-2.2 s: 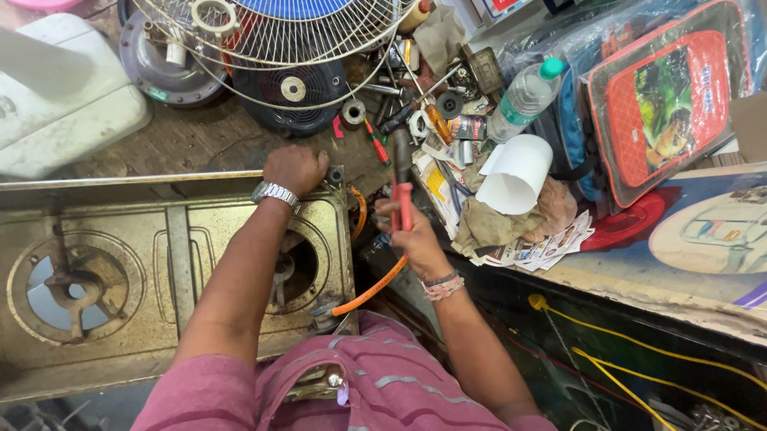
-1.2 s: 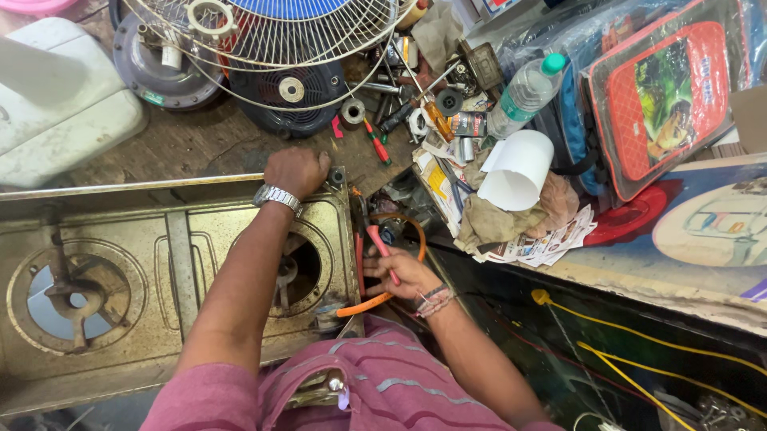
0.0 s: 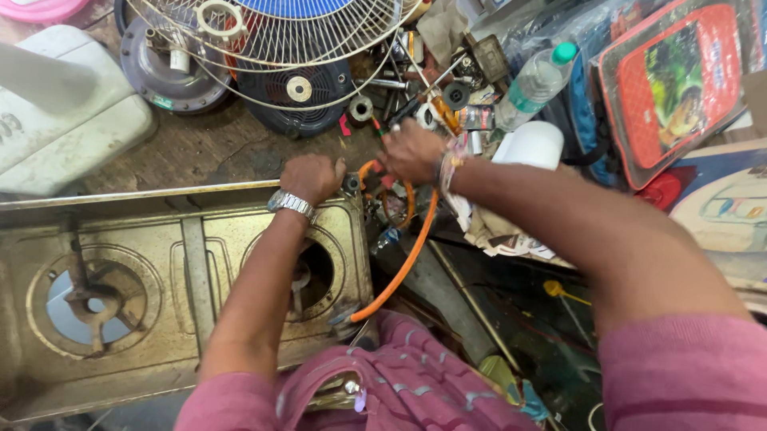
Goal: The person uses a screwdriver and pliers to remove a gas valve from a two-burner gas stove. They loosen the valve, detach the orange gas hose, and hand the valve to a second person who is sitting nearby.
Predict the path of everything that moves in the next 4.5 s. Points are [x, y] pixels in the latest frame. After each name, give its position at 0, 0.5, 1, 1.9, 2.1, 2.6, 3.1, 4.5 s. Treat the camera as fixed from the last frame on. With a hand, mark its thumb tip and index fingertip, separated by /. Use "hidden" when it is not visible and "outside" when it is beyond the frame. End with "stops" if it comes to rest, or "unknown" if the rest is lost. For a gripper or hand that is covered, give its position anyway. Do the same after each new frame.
red-handled pliers: [386, 174] [384, 232] [392, 238] [377, 241] [377, 241] [378, 240] [396, 234] [371, 242]
right hand: [388, 171]/[400, 154] [394, 243]/[378, 237] [407, 258]/[384, 241] [383, 277]/[380, 244] [378, 273]/[376, 241] [383, 272]/[382, 241] [412, 264]/[404, 246] [368, 278]/[370, 243]

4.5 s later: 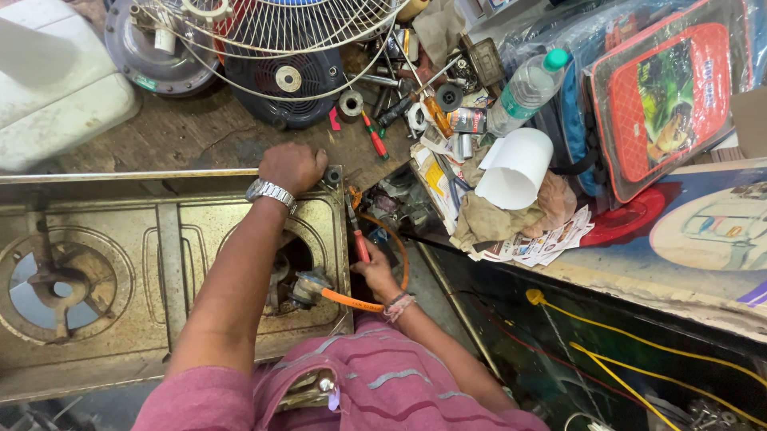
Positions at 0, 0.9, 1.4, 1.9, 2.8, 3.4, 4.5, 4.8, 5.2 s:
red-handled pliers: [357, 233] [361, 239] [361, 235] [367, 226] [365, 232] [370, 220] [418, 181] [433, 247] [441, 307]
orange gas hose: [404, 257] [404, 257] [404, 257] [404, 257] [404, 257] [404, 257] [385, 222] [410, 244] [446, 260]
gray and black gas regulator valve: [308, 289] [308, 289] [308, 289] [308, 289] [308, 289] [308, 289] [308, 289] [318, 287] [327, 285]
left hand: [324, 153]/[307, 164] [325, 153]/[307, 164] [324, 151]/[306, 163] [323, 151]/[305, 163] [323, 152]/[305, 163] [324, 150]/[307, 162] [322, 143]/[312, 150] [385, 274]/[376, 250] [383, 288]/[386, 247]
right hand: [352, 269]/[356, 234] [372, 272]/[356, 251] [375, 261]/[364, 248] [368, 255]/[366, 241] [368, 261]/[365, 246] [375, 239]/[366, 216] [433, 208]/[430, 191] [437, 278]/[442, 252] [457, 338]/[441, 310]

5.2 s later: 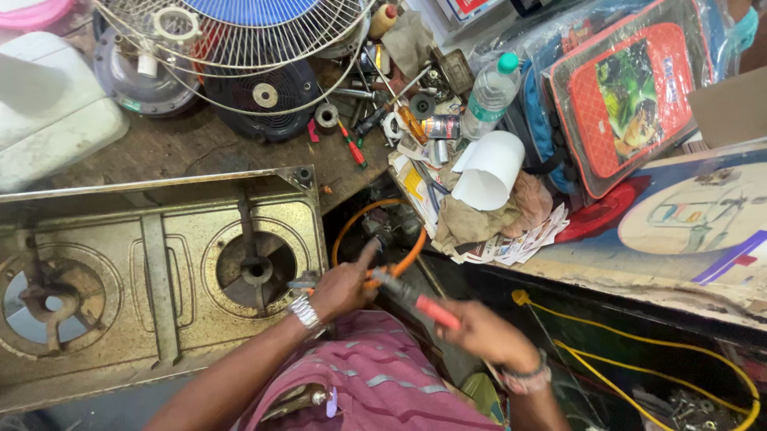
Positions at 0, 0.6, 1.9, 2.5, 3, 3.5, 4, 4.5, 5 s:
red-handled pliers: [422, 304] [555, 376] [358, 169] [359, 175] [388, 167] [359, 223] [347, 217] [346, 217] [351, 227]
orange gas hose: [413, 251] [322, 258] [96, 117] [97, 107] stops
gray and black gas regulator valve: [306, 285] [276, 315] [146, 326] [156, 321] stops
two-burner steel gas stove: [159, 281] [159, 281] [159, 281] [159, 263] stops
left hand: [368, 290]/[369, 250] [275, 325]/[264, 327] [221, 215]/[197, 188] [278, 132]/[265, 135] [281, 137]/[267, 141] stops
right hand: [437, 334]/[423, 308] [564, 408]/[519, 373] [390, 187]/[370, 169] [384, 183]/[363, 171] [409, 181]/[407, 175] [372, 254]/[366, 216] [346, 245]/[338, 219] [345, 246]/[345, 213] [354, 263]/[357, 234]

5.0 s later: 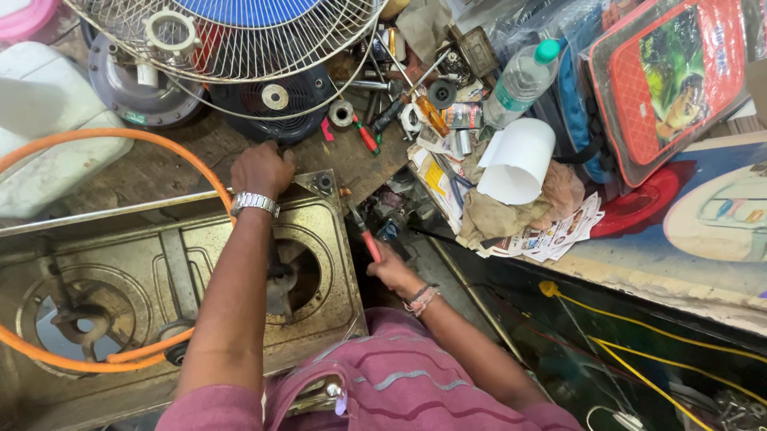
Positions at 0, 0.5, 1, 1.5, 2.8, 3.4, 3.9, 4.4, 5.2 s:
red-handled pliers: [366, 235] [359, 224] [377, 201] [390, 224] [367, 227] [373, 225] [370, 232] [379, 173] [385, 158]
two-burner steel gas stove: [179, 293] [178, 294] [177, 297] [177, 296] [177, 301] [176, 304] [177, 307] [172, 306] [163, 305]
right hand: [371, 271]/[372, 240] [359, 257]/[355, 227] [390, 236]/[384, 201] [384, 252]/[378, 226] [375, 249]/[374, 234] [384, 240]/[371, 224] [379, 258]/[376, 246] [398, 198]/[395, 176] [403, 180]/[405, 157]

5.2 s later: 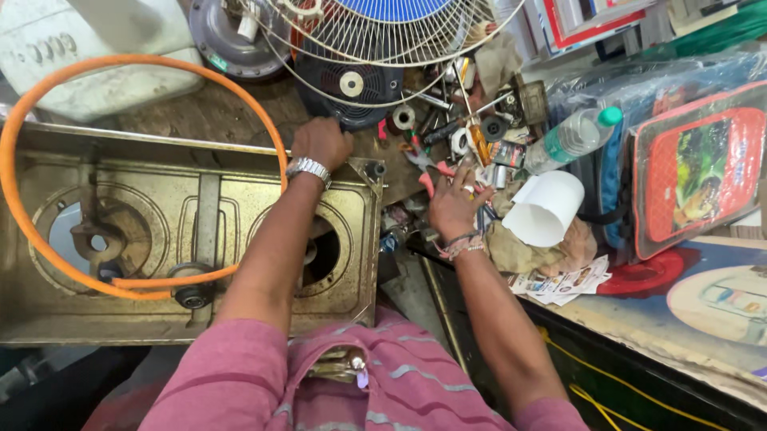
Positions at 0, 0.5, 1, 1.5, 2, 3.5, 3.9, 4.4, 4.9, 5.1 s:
red-handled pliers: [428, 168] [411, 167] [437, 242] [432, 245] [427, 241] [403, 256] [416, 235] [460, 236] [586, 229] [537, 210]
orange gas hose: [132, 59] [132, 59] [132, 59] [132, 59] [132, 59] [172, 76] [196, 81] [210, 174] [243, 166] [245, 148]
gray and black gas regulator valve: [192, 285] [192, 285] [192, 285] [192, 285] [192, 285] [304, 257] [379, 253] [423, 244] [536, 250] [489, 228]
two-burner steel gas stove: [204, 238] [195, 241] [195, 241] [211, 233] [211, 206] [185, 243] stops
left hand: [347, 136]/[334, 135] [382, 137]/[380, 133] [205, 131]/[190, 111] [364, 304]/[360, 289] [367, 279]/[366, 265] [328, 276]/[307, 227] [362, 237]/[361, 221] [184, 244]/[186, 237] [13, 231]/outside [84, 254]/[62, 259]
right hand: [439, 192]/[446, 172] [432, 199]/[433, 170] [430, 272]/[440, 235] [430, 281]/[423, 254] [427, 278]/[419, 249] [375, 288]/[383, 253] [390, 250]/[403, 239] [443, 242]/[447, 231] [555, 254]/[558, 231] [509, 225]/[513, 207]

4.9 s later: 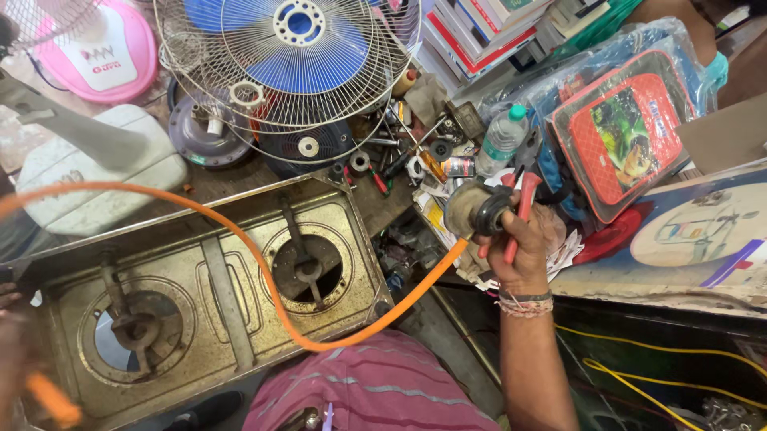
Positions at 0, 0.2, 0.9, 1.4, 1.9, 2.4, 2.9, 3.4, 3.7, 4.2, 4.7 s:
red-handled pliers: [524, 192] [484, 190] [436, 197] [349, 258] [362, 253] [352, 267] [351, 268] [350, 267] [351, 269] [358, 231] [343, 258]
orange gas hose: [246, 237] [244, 221] [244, 191] [228, 194] [239, 184] [237, 192] [228, 191] stops
gray and black gas regulator valve: [477, 212] [442, 209] [363, 205] [313, 165] [303, 236] [305, 234] [298, 238] [293, 241] [293, 240] [291, 235] [285, 235]
left hand: [63, 336]/[47, 346] [124, 343]/[105, 354] [368, 204]/[356, 184] [310, 179]/[280, 154] [269, 229]/[307, 221] [304, 243]/[304, 216] [303, 247]/[303, 220] [301, 251]/[301, 222] [300, 254]/[301, 224] [292, 225]/[297, 218] [281, 224]/[298, 221]
right hand: [506, 218]/[505, 201] [465, 208]/[467, 195] [409, 229]/[418, 218] [357, 290]/[349, 257] [381, 296]/[360, 269] [358, 313]/[355, 296] [359, 312]/[352, 299] [362, 307]/[352, 270] [361, 312]/[349, 271] [371, 250]/[371, 219] [353, 297]/[349, 286]

